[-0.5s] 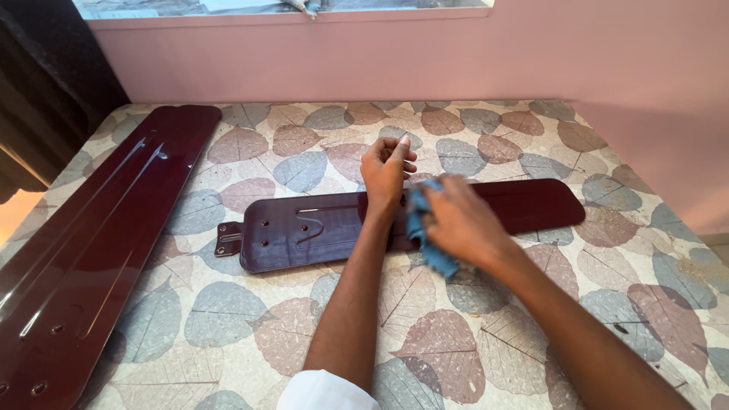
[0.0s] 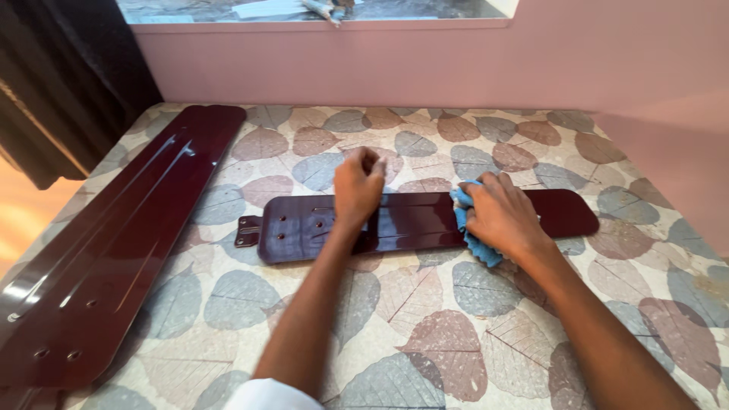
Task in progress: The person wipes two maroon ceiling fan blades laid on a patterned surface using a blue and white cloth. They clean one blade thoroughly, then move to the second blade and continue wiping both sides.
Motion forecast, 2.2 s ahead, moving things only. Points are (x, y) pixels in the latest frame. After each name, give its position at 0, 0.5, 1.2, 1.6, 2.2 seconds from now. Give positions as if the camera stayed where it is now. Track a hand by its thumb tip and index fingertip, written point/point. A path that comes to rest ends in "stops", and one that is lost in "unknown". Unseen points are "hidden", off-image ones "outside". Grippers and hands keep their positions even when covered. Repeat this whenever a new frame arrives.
blue and white cloth: (473, 224) (474, 226) (333, 218) (311, 249) (303, 247)
left hand: (383, 158)/(379, 163) (272, 197)/(277, 179) (276, 176)/(280, 169) (266, 161)/(275, 162) (260, 156)/(265, 153)
right hand: (476, 210)/(465, 185) (474, 213)/(467, 188) (322, 213)/(314, 187) (308, 244)/(271, 242) (302, 237)/(267, 242)

